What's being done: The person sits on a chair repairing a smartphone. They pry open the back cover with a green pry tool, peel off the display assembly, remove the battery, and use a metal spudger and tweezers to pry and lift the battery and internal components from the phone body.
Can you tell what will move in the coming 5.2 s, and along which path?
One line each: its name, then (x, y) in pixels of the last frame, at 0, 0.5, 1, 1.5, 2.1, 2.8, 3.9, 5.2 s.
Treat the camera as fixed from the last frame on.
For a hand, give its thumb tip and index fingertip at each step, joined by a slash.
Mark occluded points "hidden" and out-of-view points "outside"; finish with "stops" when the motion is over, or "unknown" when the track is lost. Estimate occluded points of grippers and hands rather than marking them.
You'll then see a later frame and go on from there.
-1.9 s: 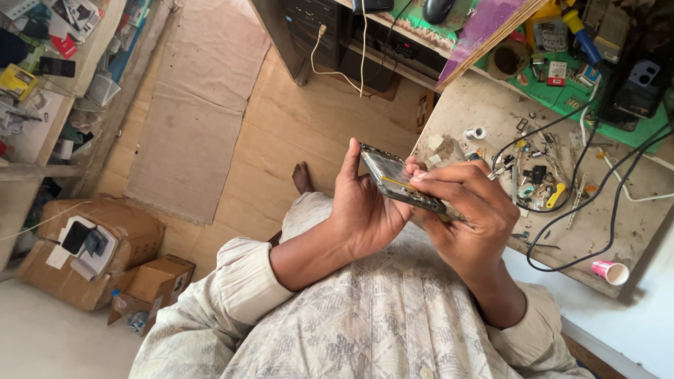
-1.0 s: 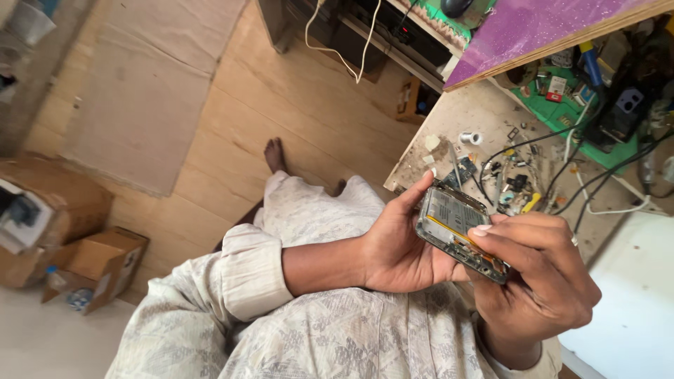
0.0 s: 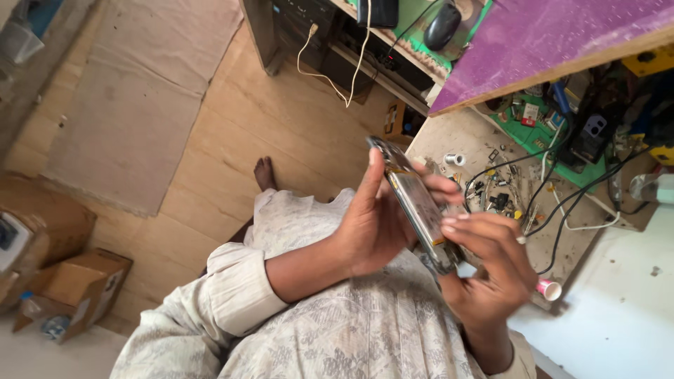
opened smartphone: (414, 205) (433, 210) (450, 244) (454, 246) (432, 249) (390, 222) (412, 220) (416, 229)
left hand: (368, 156)/(422, 172) (460, 244)/(440, 166) (479, 284)/(456, 182) (487, 286)/(459, 185) (471, 285)/(439, 201) (413, 233)/(399, 198) (416, 210)/(414, 194) (444, 257)/(423, 191)
right hand: (437, 241)/(451, 227) (426, 275)/(443, 237) (470, 264)/(464, 260) (474, 267)/(468, 262) (455, 262)/(451, 258) (414, 254)/(418, 240) (443, 226)/(437, 205) (448, 243)/(440, 235)

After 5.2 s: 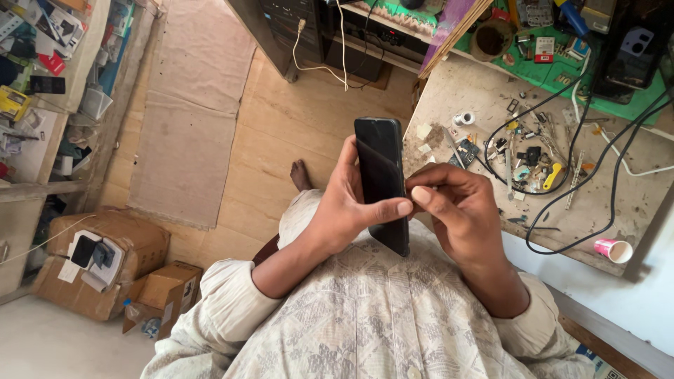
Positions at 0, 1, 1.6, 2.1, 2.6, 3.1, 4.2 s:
opened smartphone: (382, 183) (392, 183) (395, 187) stops
left hand: (408, 205)/(385, 142) (421, 214)/(389, 140) (422, 215)/(386, 140) (423, 213)/(383, 142) (423, 209)/(383, 139) stops
right hand: (422, 193)/(415, 186) (426, 201)/(422, 195) (428, 200)/(424, 196) (430, 196)/(425, 189) (432, 192)/(425, 186) stops

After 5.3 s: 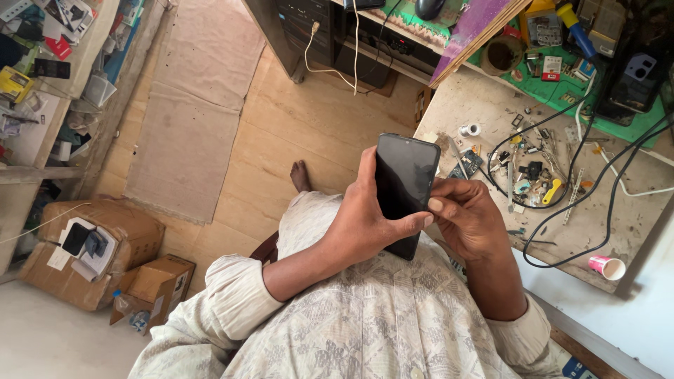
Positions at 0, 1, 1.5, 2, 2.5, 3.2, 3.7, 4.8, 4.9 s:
left hand: (429, 217)/(394, 149) (433, 216)/(394, 147) (433, 217)/(396, 148) (432, 216)/(396, 149) (432, 216)/(395, 149) (428, 213)/(389, 145) (429, 215)/(390, 147) (398, 182)/(403, 161) (396, 176)/(406, 169)
right hand: (437, 202)/(434, 194) (439, 202)/(436, 195) (439, 202)/(435, 195) (439, 201)/(435, 193) (439, 202)/(434, 194) (437, 199)/(428, 187) (437, 200)/(429, 188) (444, 181)/(427, 161) (445, 168)/(430, 151)

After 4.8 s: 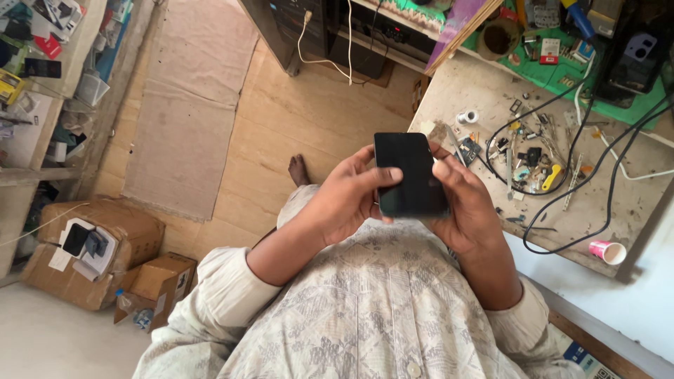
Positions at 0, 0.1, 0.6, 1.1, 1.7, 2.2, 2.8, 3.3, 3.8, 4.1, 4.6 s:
opened smartphone: (409, 176) (410, 171) (411, 170) (414, 180) (426, 188) (397, 195) (385, 175) (341, 164) (401, 187) (402, 188) (392, 187)
metal tweezers: (455, 145) (455, 145) (455, 145) (455, 145) (455, 145) (455, 145) (455, 145) (455, 145) (458, 142) (459, 145) (493, 168)
left hand: (395, 170)/(400, 148) (392, 163)/(402, 156) (391, 163)/(397, 168) (394, 173)/(402, 177) (389, 174)/(411, 200) (406, 168)/(412, 167) (376, 129)/(406, 140) (309, 116)/(361, 118) (382, 134)/(417, 140) (386, 137)/(420, 142) (377, 138)/(411, 140)
right hand: (443, 167)/(424, 147) (443, 154)/(427, 137) (444, 152)/(428, 138) (407, 208)/(432, 172) (429, 191)/(437, 182) (410, 183)/(412, 171) (429, 201)/(427, 194) (485, 191)/(489, 192) (455, 149)/(460, 132) (456, 151)/(461, 137) (478, 165)/(478, 153)

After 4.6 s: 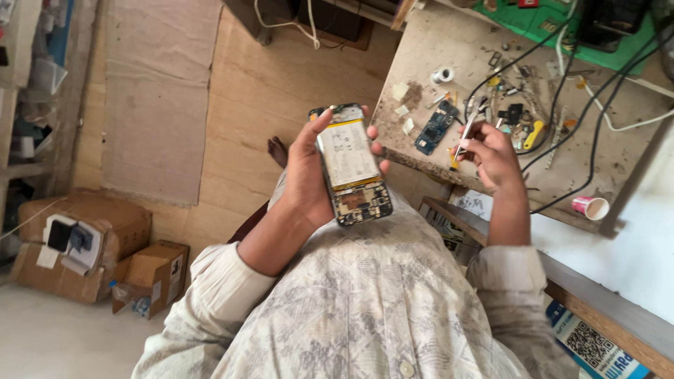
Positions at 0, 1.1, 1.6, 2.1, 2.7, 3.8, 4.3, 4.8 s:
opened smartphone: (351, 164) (374, 158) (375, 160) (370, 160) (354, 143) (70, 73) (15, 92) (5, 86)
metal tweezers: (467, 131) (493, 116) (477, 106) (461, 101) (419, 75) outside outside outside
left hand: (328, 109)/(367, 108) (385, 111)/(418, 119) (388, 125)/(421, 138) (379, 124)/(405, 130) (354, 102)/(373, 104) (4, 34)/(43, 18) outside outside
right hand: (451, 128)/(450, 115) (466, 132)/(499, 101) (443, 127)/(483, 95) (431, 123)/(461, 87) (402, 97)/(425, 69) outside outside outside

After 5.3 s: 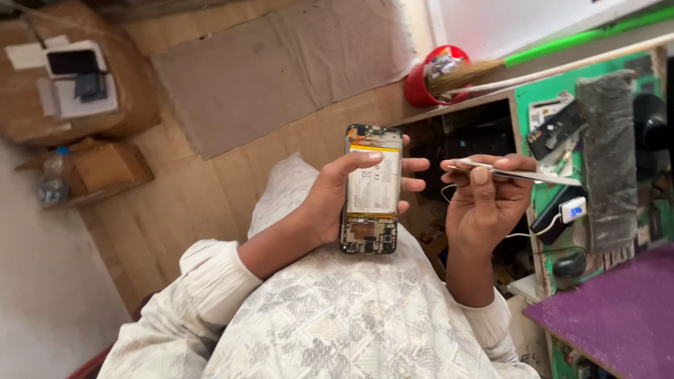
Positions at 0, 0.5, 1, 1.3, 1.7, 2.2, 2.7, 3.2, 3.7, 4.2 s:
opened smartphone: (372, 189) (375, 201) (420, 260) (446, 331) outside outside outside outside outside outside
metal tweezers: (520, 174) (502, 210) (514, 298) (507, 361) outside outside outside outside outside outside
left hand: (374, 156)/(408, 141) (383, 167)/(413, 158) (442, 237)/(458, 229) (467, 314)/(476, 294) outside/(482, 366) outside outside outside/(469, 377) outside/(475, 373) (468, 377)/(471, 360)
right hand: (483, 171)/(501, 161) (466, 199)/(484, 200) (486, 281)/(495, 281) (483, 349)/(491, 345) outside outside outside outside outside outside

